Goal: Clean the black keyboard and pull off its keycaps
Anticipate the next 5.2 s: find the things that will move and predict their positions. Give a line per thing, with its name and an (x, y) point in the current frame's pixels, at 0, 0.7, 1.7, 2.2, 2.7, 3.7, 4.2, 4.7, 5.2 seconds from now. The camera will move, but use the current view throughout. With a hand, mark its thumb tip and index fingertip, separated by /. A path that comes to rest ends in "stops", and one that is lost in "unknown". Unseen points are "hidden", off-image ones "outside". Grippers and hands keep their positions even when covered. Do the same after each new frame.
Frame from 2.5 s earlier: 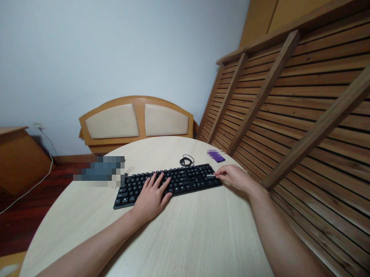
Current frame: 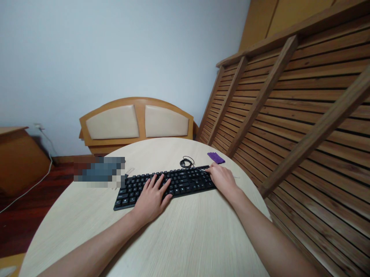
black keyboard: (169, 187) (169, 187) (169, 187) (169, 187) (169, 187) (185, 200) (202, 195) (194, 183) (194, 183)
thin white cleaning brush: (217, 172) (220, 171) (222, 154) (224, 154) (224, 157) (224, 166) stops
wire keycap puller with black grip: (124, 178) (124, 178) (124, 178) (124, 178) (124, 178) (125, 174) (136, 174) (159, 167) (149, 166)
right hand: (213, 173)/(206, 173) (214, 170)/(210, 169) (214, 154)/(213, 153) (215, 155)/(215, 154) (201, 154)/(201, 157) (189, 179)/(187, 175) (203, 174)/(198, 172) (163, 170)/(163, 172) (148, 176)/(149, 178)

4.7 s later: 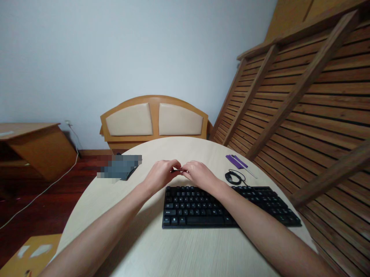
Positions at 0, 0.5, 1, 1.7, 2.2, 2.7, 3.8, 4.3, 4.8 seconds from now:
wire keycap puller with black grip: (177, 170) (167, 168) (180, 167) (182, 173) (184, 171) (184, 173) (184, 171) (180, 178) (181, 173)
black keycap: (168, 189) (168, 189) (168, 189) (168, 189) (168, 189) (168, 189) (168, 189) (168, 189) (178, 182)
left hand: (181, 172)/(181, 170) (170, 170)/(168, 169) (173, 197)/(170, 186) (178, 188)/(176, 189) (177, 188)/(177, 185) (177, 188)/(176, 185) (176, 187)/(180, 186) stops
right hand: (182, 173)/(181, 174) (166, 178)/(166, 180) (173, 172)/(176, 171) (176, 177)/(178, 180) (178, 176)/(179, 179) (177, 178)/(178, 181) (178, 172)/(179, 182) (175, 181)/(173, 182) (177, 176)/(180, 181)

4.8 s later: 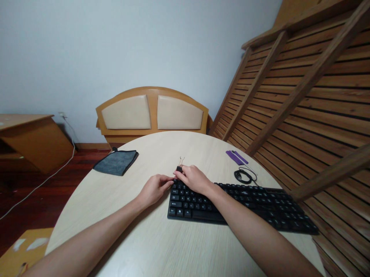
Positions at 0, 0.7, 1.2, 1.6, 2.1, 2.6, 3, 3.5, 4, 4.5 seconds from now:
black keyboard: (239, 205) (239, 205) (239, 205) (239, 205) (239, 205) (239, 205) (239, 205) (239, 205) (233, 203) (231, 203)
wire keycap puller with black grip: (179, 169) (183, 167) (183, 167) (184, 167) (189, 161) (197, 167) (194, 166) (191, 167) stops
black keycap: (175, 181) (175, 178) (174, 179) (177, 181) (170, 169) (161, 151) (157, 147) stops
left hand: (174, 182)/(179, 180) (175, 180)/(176, 176) (174, 181)/(176, 178) (175, 182)/(179, 178) (168, 171)/(169, 169) (160, 153)/(161, 150) (155, 149)/(155, 148) (155, 150)/(155, 148) (156, 150)/(155, 148) (158, 149)/(156, 145)
right hand: (174, 172)/(178, 177) (175, 169)/(174, 169) (173, 170)/(176, 175) (174, 168)/(178, 175) (182, 163)/(181, 167) (193, 163)/(188, 166) (189, 165)/(185, 168) (186, 165)/(182, 170) (186, 166)/(181, 171) (183, 167)/(180, 172)

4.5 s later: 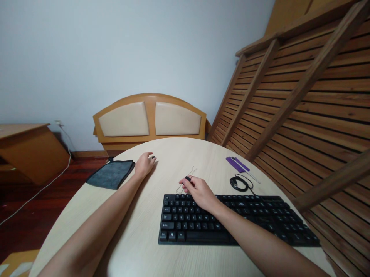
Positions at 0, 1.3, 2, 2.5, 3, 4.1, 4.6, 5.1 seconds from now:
wire keycap puller with black grip: (188, 179) (184, 186) (187, 179) (186, 180) (183, 184) (185, 178) (180, 187) (182, 182)
left hand: (155, 158)/(153, 154) (169, 191)/(169, 190) (174, 208)/(177, 203) (176, 210)/(182, 209) (174, 204)/(171, 199) (173, 203)/(171, 197) (172, 203)/(171, 196) (175, 198)/(175, 195)
right hand: (182, 178)/(178, 184) (179, 187)/(173, 192) (182, 180)/(178, 186) (181, 181)/(178, 187) (178, 185)/(174, 189) (180, 180)/(176, 185) (175, 188)/(177, 199) (178, 183)/(176, 191)

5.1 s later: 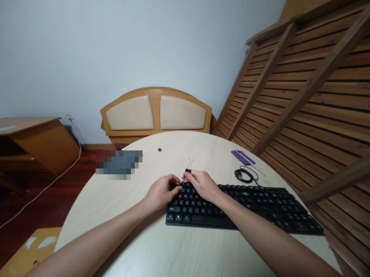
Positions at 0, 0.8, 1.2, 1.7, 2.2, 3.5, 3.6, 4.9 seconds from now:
wire keycap puller with black grip: (188, 172) (192, 170) (191, 173) (193, 169) stops
black keycap: (183, 185) (185, 182) (184, 182) (185, 182) (186, 183) (189, 181) (187, 179) (163, 149)
left hand: (181, 186)/(181, 183) (184, 185)/(184, 181) (183, 184)/(185, 181) (183, 184)/(185, 181) (184, 186)/(190, 182) (184, 185)/(190, 180) (181, 180)/(187, 174) (163, 150)/(163, 147)

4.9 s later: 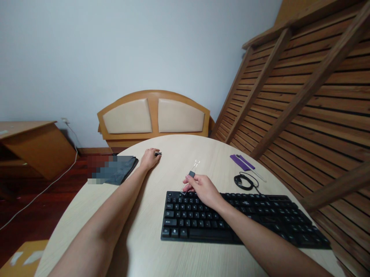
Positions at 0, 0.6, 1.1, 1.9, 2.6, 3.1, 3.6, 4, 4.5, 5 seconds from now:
wire keycap puller with black grip: (191, 175) (192, 175) (191, 175) (185, 174) (184, 181) (181, 186) (191, 172) (187, 178) stops
black keycap: hidden hidden hidden (180, 195) (180, 195) (180, 195) (183, 188) (181, 192) stops
left hand: (160, 155)/(160, 152) (159, 155)/(159, 153) (160, 156)/(159, 153) (169, 175)/(172, 171) (176, 198)/(178, 190) (176, 199)/(181, 193) (179, 198)/(181, 194) (181, 196)/(181, 191) (180, 194)/(180, 190) (181, 197)/(186, 191)
right hand: (185, 174)/(183, 184) (185, 174)/(183, 184) (185, 174)/(183, 184) (180, 176)/(178, 183) (180, 182)/(180, 191) (177, 187)/(182, 197) (185, 175)/(184, 185) (181, 181)/(180, 188) stops

